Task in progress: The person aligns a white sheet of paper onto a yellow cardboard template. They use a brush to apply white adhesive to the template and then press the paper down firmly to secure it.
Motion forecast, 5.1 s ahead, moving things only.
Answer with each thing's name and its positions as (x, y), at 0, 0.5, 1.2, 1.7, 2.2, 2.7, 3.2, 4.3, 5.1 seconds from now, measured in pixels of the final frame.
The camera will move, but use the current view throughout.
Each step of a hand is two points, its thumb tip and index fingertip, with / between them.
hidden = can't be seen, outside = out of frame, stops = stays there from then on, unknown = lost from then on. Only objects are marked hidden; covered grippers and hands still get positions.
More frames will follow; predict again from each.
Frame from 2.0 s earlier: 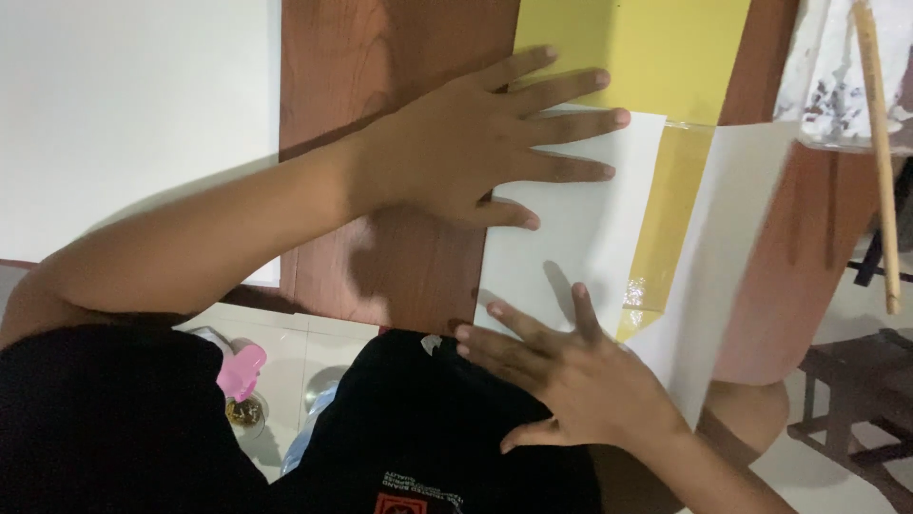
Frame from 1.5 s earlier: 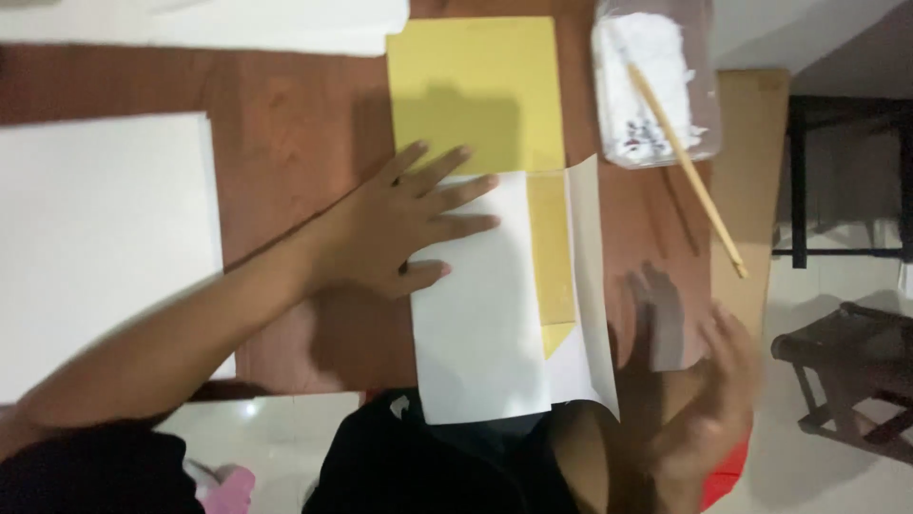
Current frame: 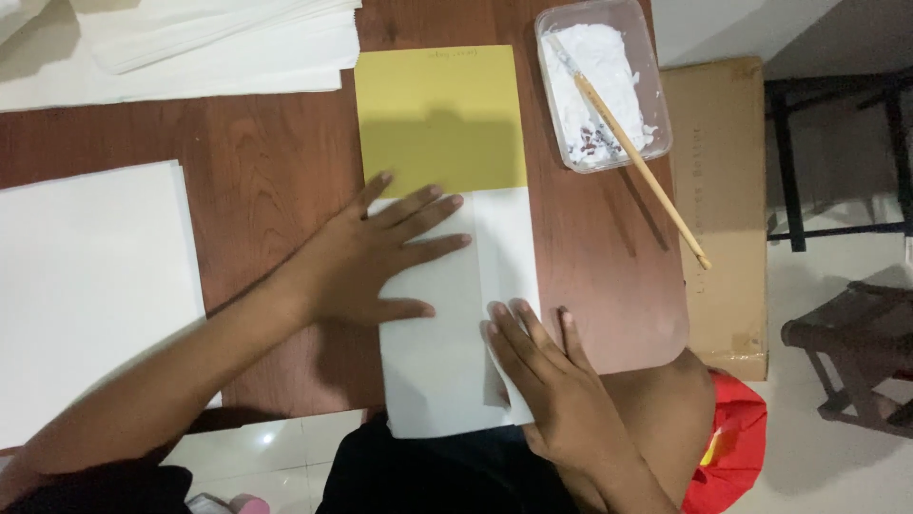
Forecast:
white folded paper sheet: (456, 311) (444, 295) (443, 300) (440, 294) (441, 294) (459, 286) (460, 286) (440, 284) (435, 288)
yellow cardboard template: (441, 128) (435, 120) (435, 117) (435, 138) (432, 135) (447, 121) (437, 104) stops
left hand: (433, 313)/(468, 236) (419, 295)/(453, 226) (449, 281)/(474, 220) (440, 270)/(475, 220) (440, 271)/(475, 221) (456, 254)/(489, 207) (456, 260)/(492, 208) (440, 267)/(466, 200) (434, 265)/(447, 185)
right hand: (500, 423)/(488, 324) (453, 443)/(466, 341) (471, 478)/(475, 338) (469, 390)/(471, 271) (483, 507)/(465, 383) (398, 447)/(374, 325) outside/(379, 422) (458, 484)/(448, 371) (455, 309)/(482, 237)

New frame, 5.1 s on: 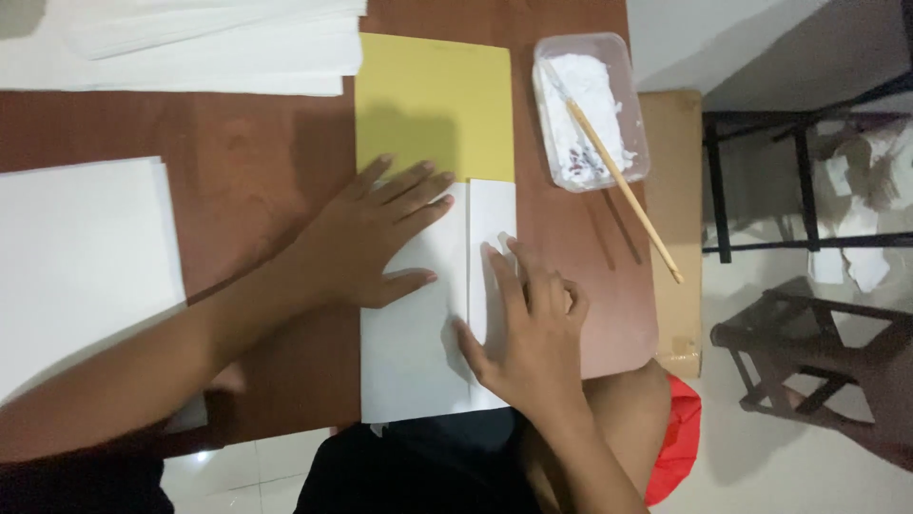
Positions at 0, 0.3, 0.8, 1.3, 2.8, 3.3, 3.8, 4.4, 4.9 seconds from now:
white folded paper sheet: (438, 300) (456, 300) (465, 307) (457, 311) (442, 305) stops
wooden-handled glue brush: (612, 168) (612, 168) (612, 168) (641, 150) (671, 289) (610, 279) (627, 287) (662, 262) (632, 158)
left hand: (435, 278)/(450, 200) (435, 276)/(448, 203) (430, 259)/(451, 208) (434, 260)/(454, 211) (431, 264)/(445, 222) (431, 268)/(446, 219) (434, 273)/(448, 213) (440, 299)/(445, 208) (443, 314)/(445, 207)
right hand: (458, 321)/(488, 252) (551, 314)/(558, 257) (584, 283)/(583, 257) (700, 196)/(673, 178) (684, 283)/(635, 257) (589, 280)/(561, 272) (610, 278)/(577, 270) (663, 257)/(622, 237) (602, 160)/(577, 182)

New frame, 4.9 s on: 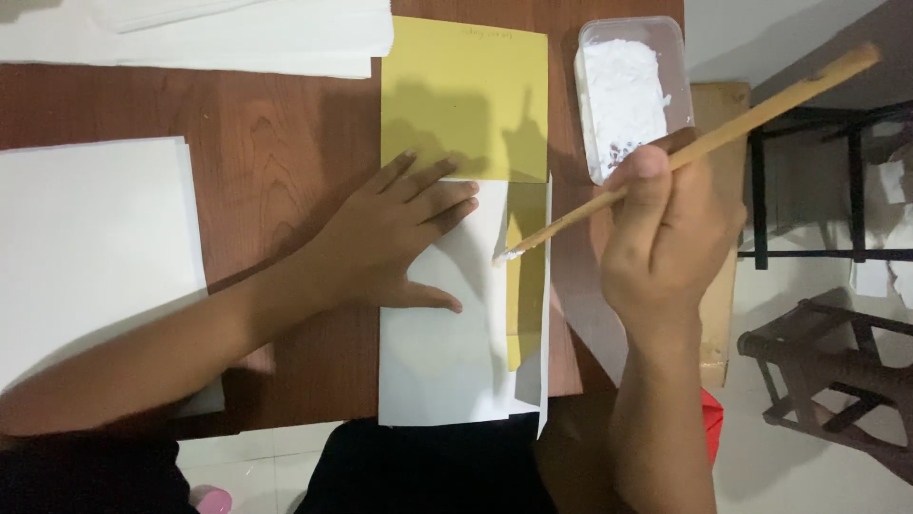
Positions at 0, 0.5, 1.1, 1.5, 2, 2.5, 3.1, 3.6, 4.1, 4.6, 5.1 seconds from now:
wooden-handled glue brush: (682, 158) (706, 238) (655, 268) (674, 304) (706, 328) (654, 288) (801, 193) (812, 202) (722, 376) (632, 398) (639, 378)
left hand: (462, 314)/(470, 201) (460, 314)/(471, 201) (462, 312)/(473, 201) (464, 314)/(471, 204) (463, 313)/(473, 205) (460, 312)/(473, 200) (463, 301)/(480, 202) (459, 306)/(476, 210) (453, 326)/(477, 210) stops
right hand: (655, 162)/(620, 183) (664, 229)/(636, 234) (620, 247)/(594, 257) (633, 283)/(611, 272) (688, 315)/(662, 297) (615, 263)/(607, 265) (834, 192)/(783, 181) (822, 196)/(772, 192) (802, 421)/(750, 379) (608, 382)/(595, 350) (610, 359)/(593, 333)

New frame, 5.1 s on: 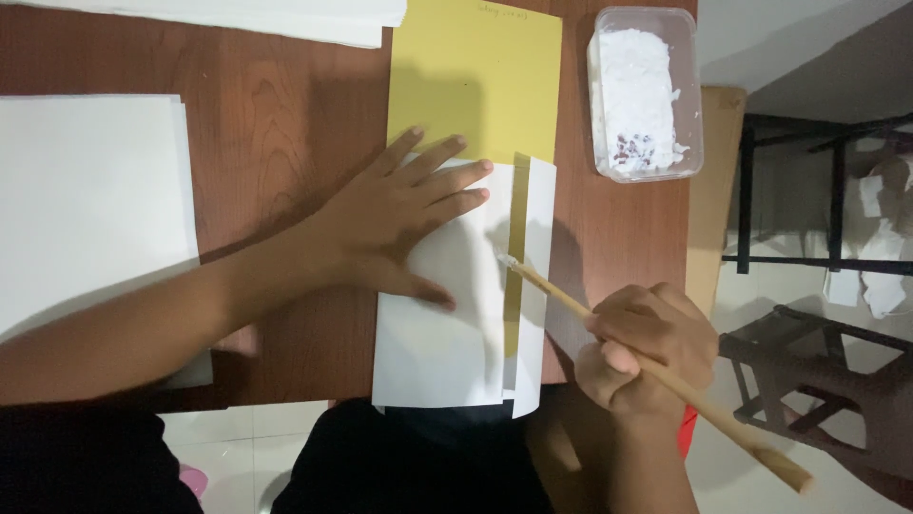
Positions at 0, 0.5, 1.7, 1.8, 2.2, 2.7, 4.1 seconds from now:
wooden-handled glue brush: (649, 368) (703, 203) (811, 268) (839, 233) (838, 216) (659, 406) (672, 240)
right hand: (624, 348)/(602, 322) (681, 209)/(633, 228) (867, 296)/(879, 301) outside/(862, 235) (864, 215)/(797, 202) (642, 408)/(660, 428) (663, 240)/(644, 243)

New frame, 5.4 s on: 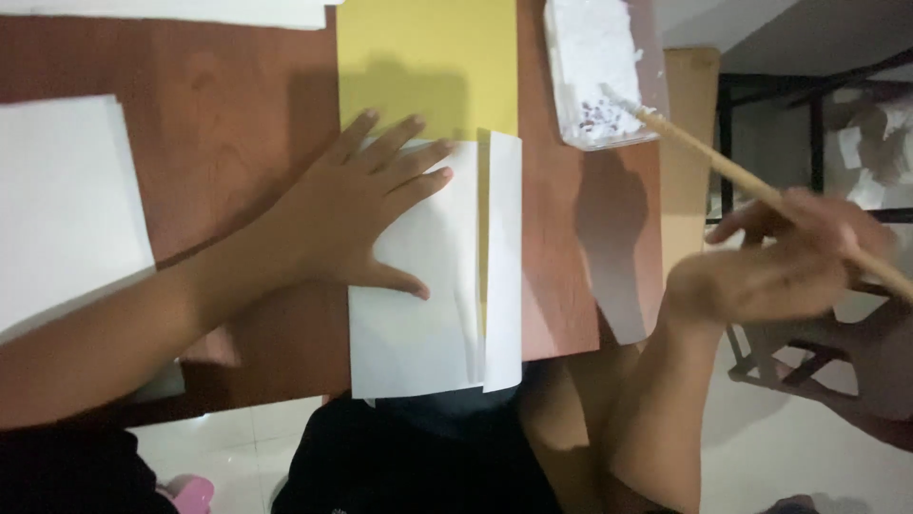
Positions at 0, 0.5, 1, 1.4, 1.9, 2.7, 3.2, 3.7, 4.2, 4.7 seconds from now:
wooden-handled glue brush: (763, 193) (772, 181) (640, 407) (584, 415) (653, 319) (626, 409) (573, 418) (788, 252) (771, 183) (629, 446)
left hand: (426, 300)/(447, 172) (427, 302)/(447, 175) (428, 331)/(445, 170) (435, 340)/(448, 173) (433, 335)/(441, 176) (437, 334)/(441, 176) (438, 333)/(444, 173) (437, 334)/(439, 177) (438, 334)/(435, 194) (435, 328)/(432, 189)
right hand: (838, 245)/(787, 208) (791, 180)/(752, 165) (654, 411)/(621, 403) (592, 453)/(577, 408) (642, 308)/(617, 333) (607, 396)/(609, 402) (592, 453)/(578, 422) (816, 278)/(787, 246) (798, 180)/(750, 169) (654, 412)/(659, 459)

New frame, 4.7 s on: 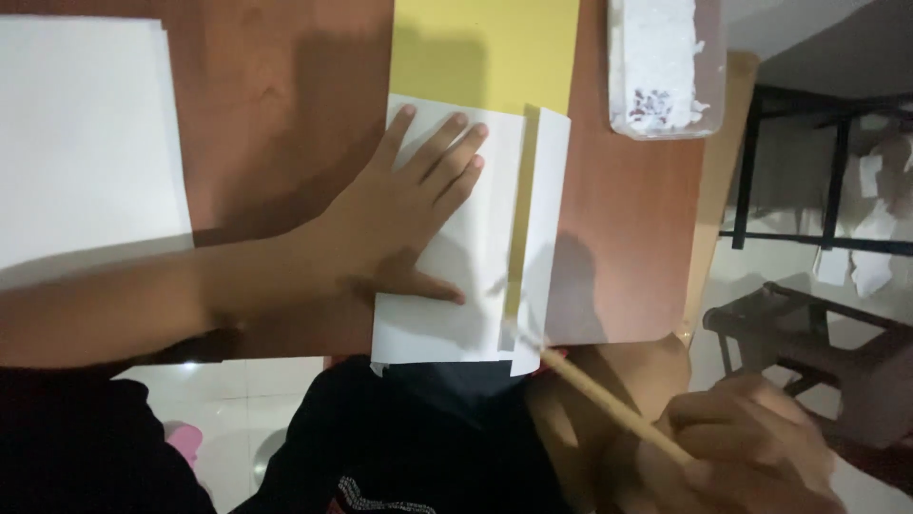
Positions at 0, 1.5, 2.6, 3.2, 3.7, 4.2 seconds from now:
wooden-handled glue brush: (656, 440) (602, 430) (593, 472) (562, 457) (877, 177) (756, 105)
left hand: (462, 304)/(477, 161) (466, 309)/(475, 151) (460, 315)/(475, 154) (456, 318)/(472, 154) (469, 211)/(473, 158) (465, 207)/(476, 156)
right hand: (687, 409)/(684, 455) (598, 447)/(613, 461) (579, 471)/(605, 497) (578, 463)/(604, 501) outside/(902, 174) (808, 132)/(786, 101)

